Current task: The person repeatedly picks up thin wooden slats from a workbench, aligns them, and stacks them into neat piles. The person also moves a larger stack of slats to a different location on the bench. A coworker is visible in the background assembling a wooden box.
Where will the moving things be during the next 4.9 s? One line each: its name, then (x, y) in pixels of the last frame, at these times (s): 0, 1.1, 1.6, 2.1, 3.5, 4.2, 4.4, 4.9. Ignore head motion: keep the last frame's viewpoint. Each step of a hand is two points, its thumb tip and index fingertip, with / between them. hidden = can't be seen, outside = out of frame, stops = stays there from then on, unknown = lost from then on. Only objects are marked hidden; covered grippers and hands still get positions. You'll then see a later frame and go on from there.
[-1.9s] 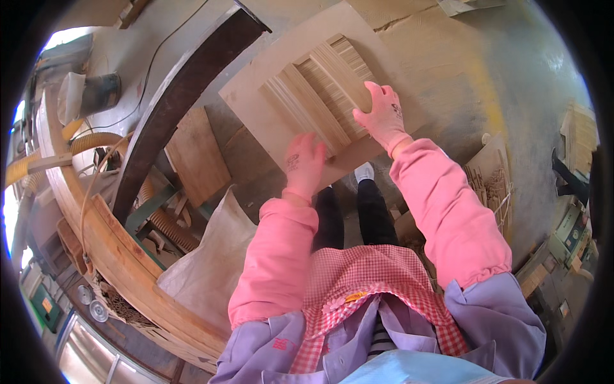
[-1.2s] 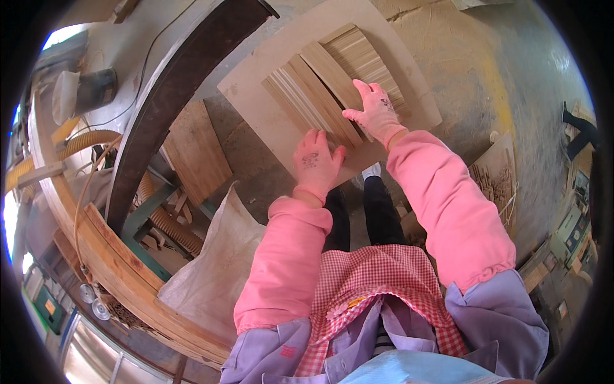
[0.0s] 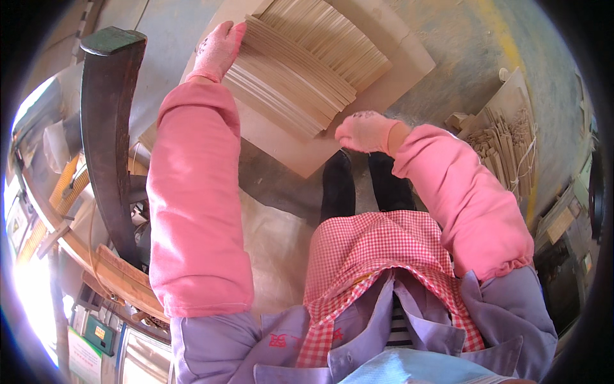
small stack of wooden slats: (301, 58) (302, 59) (301, 54) (289, 49) (300, 62) (297, 56) stops
left hand: (242, 23)/(235, 23) (252, 13)/(246, 13) (237, 15)/(222, 12) (291, 101)/(257, 100) (257, 23)/(240, 26) (273, 91)/(258, 77) (319, 193)/(307, 179) (302, 277)/(292, 261)
right hand: (343, 140)/(350, 140) (356, 116)/(357, 118) (362, 138)/(362, 136) (302, 65)/(311, 41) (342, 131)/(344, 124) (414, 185)/(414, 179) (427, 197)/(425, 183) (406, 173)/(397, 147)

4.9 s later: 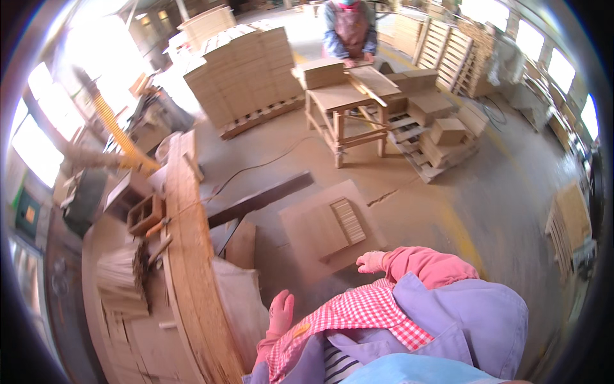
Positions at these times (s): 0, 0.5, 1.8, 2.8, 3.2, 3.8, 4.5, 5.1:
bundle of thin wooden slats: hidden hidden (128, 314) (151, 330) (154, 334) (156, 327) (157, 330) (156, 335)
thin wooden slat: hidden hidden hidden (142, 314) (146, 313) (142, 315) (143, 317) (153, 327)
left hand: (290, 297)/(287, 292) (234, 349)/(228, 342) (206, 350)/(199, 357) (174, 334)/(179, 329) (173, 339)/(178, 329) (174, 331)/(178, 319) (180, 328)/(186, 317) (187, 338)/(187, 332)
right hand: (359, 271)/(358, 266) (309, 307)/(312, 303) (158, 310)/(158, 306) (172, 308)/(177, 308) (173, 304)/(180, 307) (173, 327)/(180, 324) (160, 311)/(163, 305) (169, 329)/(174, 329)

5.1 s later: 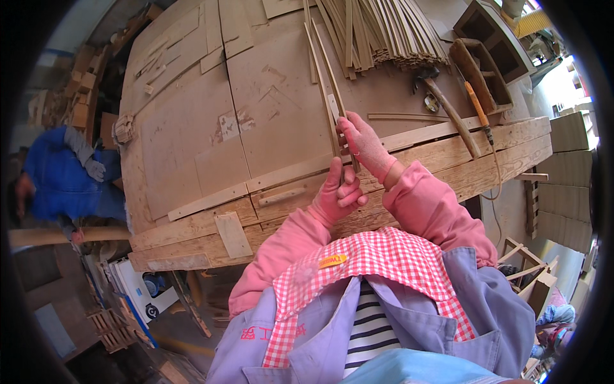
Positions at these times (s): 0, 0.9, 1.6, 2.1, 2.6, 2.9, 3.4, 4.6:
bundle of thin wooden slats: (324, 101) (306, 107) (298, 102) (313, 96) (311, 95) (311, 95) (319, 99) (318, 102)
thin wooden slat: (311, 46) (311, 46) (305, 34) (314, 63) (318, 77) (315, 78) hidden hidden
thin wooden slat: hidden (347, 28) (347, 28) (347, 28) (347, 15) (341, 14) (330, 79) (333, 81)
left hand: (332, 161)/(349, 177) (341, 154)/(357, 159) (320, 159)/(331, 166) (330, 142)/(343, 148) (332, 154)/(338, 157) (332, 154)/(337, 156) (342, 147)/(350, 150) (349, 149)/(357, 155)
right hand: (339, 122)/(338, 123) (334, 116)/(339, 118) (311, 78)/(324, 71) (341, 133)/(342, 115) (344, 59)/(357, 50) (346, 59)/(351, 57) (359, 148)/(359, 138) (362, 159)/(367, 159)

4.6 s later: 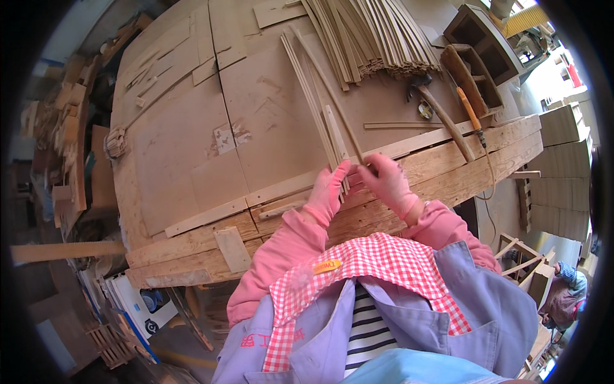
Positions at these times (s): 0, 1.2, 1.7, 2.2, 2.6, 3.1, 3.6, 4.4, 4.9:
thin wooden slat: hidden hidden hidden (328, 42) (325, 85) hidden hidden hidden hidden
thin wooden slat: hidden hidden hidden hidden hidden hidden (328, 41) (319, 68) hidden
left hand: (347, 160)/(355, 165) (341, 167)/(348, 167) (342, 168)/(347, 171) stops
right hand: (360, 169)/(365, 169) (352, 129)/(353, 129) (345, 121)/(347, 118) (344, 86)/(343, 88) (358, 154)/(360, 149) (344, 101)/(344, 101) (339, 106)/(345, 101) (351, 117)/(348, 115) (353, 188)/(355, 184)

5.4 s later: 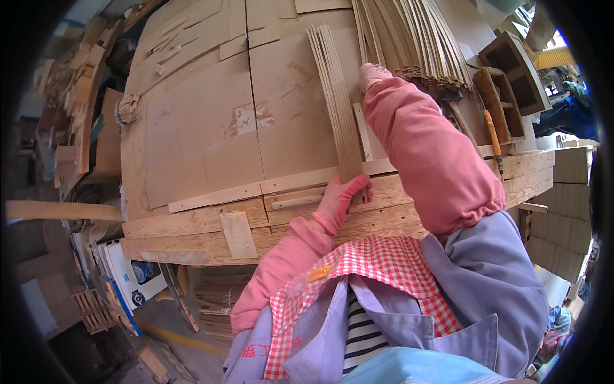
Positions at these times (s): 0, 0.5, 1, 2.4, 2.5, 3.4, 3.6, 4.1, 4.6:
bundle of thin wooden slats: (339, 104) (342, 112) (348, 120) (354, 148) (354, 148) (356, 147) (356, 146) (360, 117) (367, 104)
thin wooden slat: (361, 34) (365, 83) hidden hidden hidden hidden hidden hidden hidden
left hand: (366, 178)/(365, 180) (367, 174)/(370, 179) (368, 177)/(368, 175) (373, 211)/(372, 209) (373, 211)/(372, 209) (375, 210)/(373, 208) (374, 209)/(373, 207) (396, 205)/(388, 205) (415, 205)/(420, 199)
right hand: (366, 84)/(365, 82) (381, 151)/(386, 153) (374, 192)/(378, 188) (362, 139)/(362, 139) (361, 139)/(362, 139) (355, 140)/(363, 137) (354, 139)/(363, 136) (351, 138)/(373, 125) (383, 127)/(383, 122)

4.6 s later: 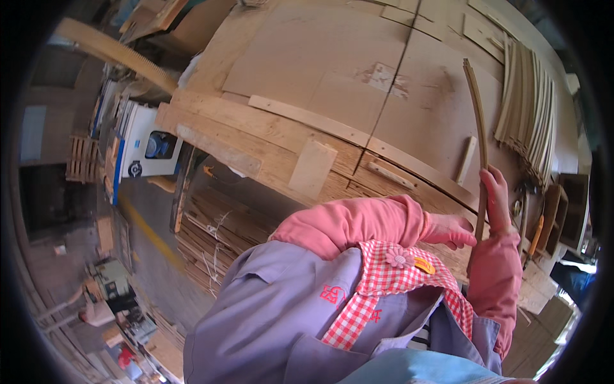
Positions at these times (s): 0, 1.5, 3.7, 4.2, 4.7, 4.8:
bundle of thin wooden slats: (482, 144) (352, 131) (369, 136) (361, 133) (362, 132) (358, 129)
left hand: (475, 244)/(473, 243) (283, 71)/(274, 69) (289, 90)/(269, 89) (282, 90)/(267, 90) (280, 96)/(263, 88) (282, 96)/(265, 86)
right hand: (483, 170)/(481, 166) (374, 132)/(375, 131) (408, 160)/(419, 150) (409, 156)/(411, 151) (401, 156)/(403, 140) (398, 152)/(399, 137)

